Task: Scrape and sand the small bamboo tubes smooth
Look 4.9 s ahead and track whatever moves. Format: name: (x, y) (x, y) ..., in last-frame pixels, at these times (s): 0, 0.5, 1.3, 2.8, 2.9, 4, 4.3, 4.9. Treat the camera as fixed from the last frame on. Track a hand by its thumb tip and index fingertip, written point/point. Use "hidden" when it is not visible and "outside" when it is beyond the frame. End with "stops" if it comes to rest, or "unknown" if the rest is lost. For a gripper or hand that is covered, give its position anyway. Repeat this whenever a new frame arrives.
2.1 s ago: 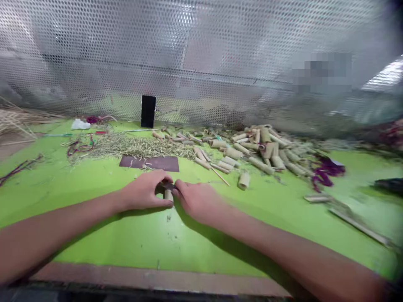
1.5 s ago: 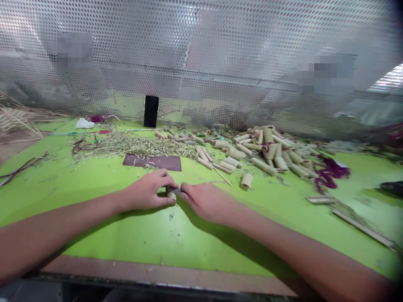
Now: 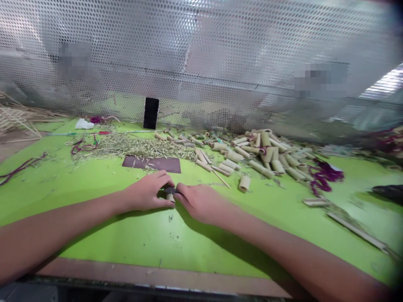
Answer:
left hand: (174, 206)/(172, 191) (173, 204)/(176, 195) (175, 199)/(171, 199) (170, 203)/(176, 194) (171, 204)/(179, 191) (171, 203)/(164, 191) (173, 200)/(163, 197) (171, 199)/(162, 202)

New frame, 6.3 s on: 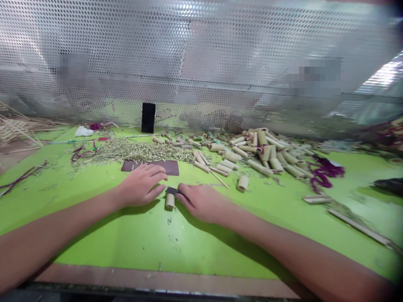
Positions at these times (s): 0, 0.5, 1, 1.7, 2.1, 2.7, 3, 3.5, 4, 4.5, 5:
small bamboo tube: (169, 201) (167, 185) (165, 195) (167, 195) (166, 194) (170, 196) (170, 196) (168, 197) (169, 198) (170, 198) (170, 201)
small metal knife: (174, 191) (179, 182) (180, 180) (180, 180) (180, 179) (174, 192) (175, 192) (171, 190) (174, 193) stops
left hand: (165, 186)/(166, 182) (167, 196)/(173, 177) (166, 207)/(177, 180) (160, 188)/(169, 189) (170, 203)/(172, 189) (176, 207)/(180, 181) (172, 206)/(179, 183) (171, 206)/(171, 190) (170, 207)/(172, 193) (172, 209)/(171, 191) (171, 211)/(173, 196)
right hand: (177, 194)/(183, 198) (184, 185)/(188, 191) (184, 182)/(189, 187) (183, 181)/(188, 188) (183, 181)/(187, 187) (179, 194)/(185, 198) (182, 194)/(187, 198) (175, 193)/(180, 196) (176, 195)/(181, 199) stops

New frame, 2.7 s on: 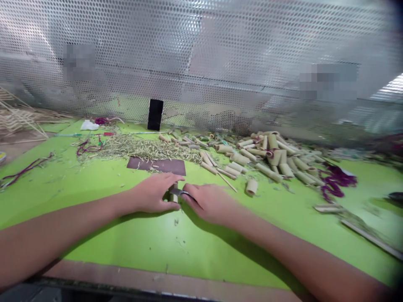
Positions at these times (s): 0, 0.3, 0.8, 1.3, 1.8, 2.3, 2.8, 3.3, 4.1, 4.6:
left hand: (180, 207)/(185, 181) (177, 206)/(185, 183) (175, 206)/(176, 189) (174, 207)/(177, 193) stops

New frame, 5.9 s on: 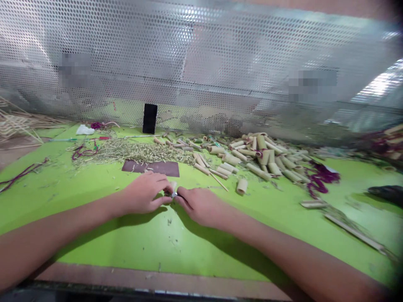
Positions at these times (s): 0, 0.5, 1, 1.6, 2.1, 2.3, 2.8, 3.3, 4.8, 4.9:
left hand: (170, 198)/(169, 195) (168, 190)/(168, 195) (161, 170)/(162, 171) (156, 176)/(154, 171) (167, 203)/(176, 187) (170, 204)/(177, 186) (171, 206)/(174, 189) (169, 205)/(171, 192) (167, 194)/(166, 196) (166, 193)/(166, 194)

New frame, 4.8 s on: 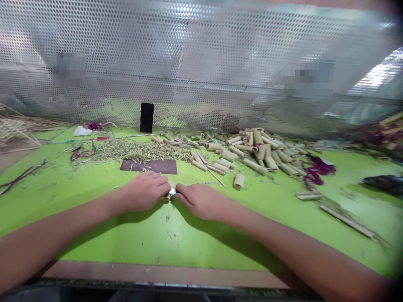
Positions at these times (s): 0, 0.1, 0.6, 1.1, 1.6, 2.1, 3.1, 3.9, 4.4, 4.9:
left hand: (166, 191)/(165, 194) (166, 191)/(165, 192) (165, 189)/(164, 192) (166, 189)/(165, 190) (157, 173)/(162, 177) (151, 170)/(156, 163) (165, 202)/(168, 184) (168, 202)/(173, 184) (168, 199)/(170, 185) (167, 200)/(172, 192)
right hand: (176, 195)/(180, 199) (176, 194)/(180, 199) (176, 194)/(181, 198) (175, 192)/(181, 196) (176, 194)/(180, 196) (175, 194)/(180, 197) (172, 191)/(175, 192) (173, 187)/(177, 188) (173, 188)/(177, 189) (175, 194)/(181, 198)

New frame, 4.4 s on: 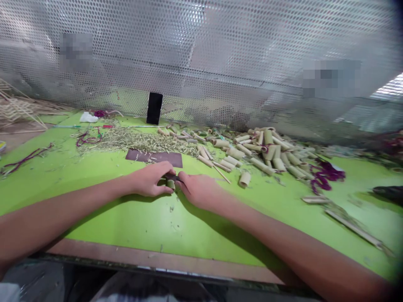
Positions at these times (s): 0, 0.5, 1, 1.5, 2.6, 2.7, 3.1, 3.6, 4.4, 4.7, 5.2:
left hand: (171, 192)/(173, 178) (170, 192)/(176, 185) (172, 191)/(176, 183) (172, 189)/(177, 183) (171, 180)/(171, 183) (171, 181)/(172, 184) (164, 161)/(166, 164) (168, 183)/(171, 169) (174, 193)/(176, 179) (173, 194)/(176, 182) (172, 187)/(176, 183)
right hand: (177, 181)/(180, 182) (178, 187)/(184, 191) (178, 187)/(182, 191) (179, 186)/(183, 191) (178, 187)/(182, 193) (179, 188)/(183, 193) (178, 187)/(182, 192) (177, 187)/(181, 193) (178, 182)/(182, 185) (179, 184)/(183, 187) (179, 187)/(184, 192)

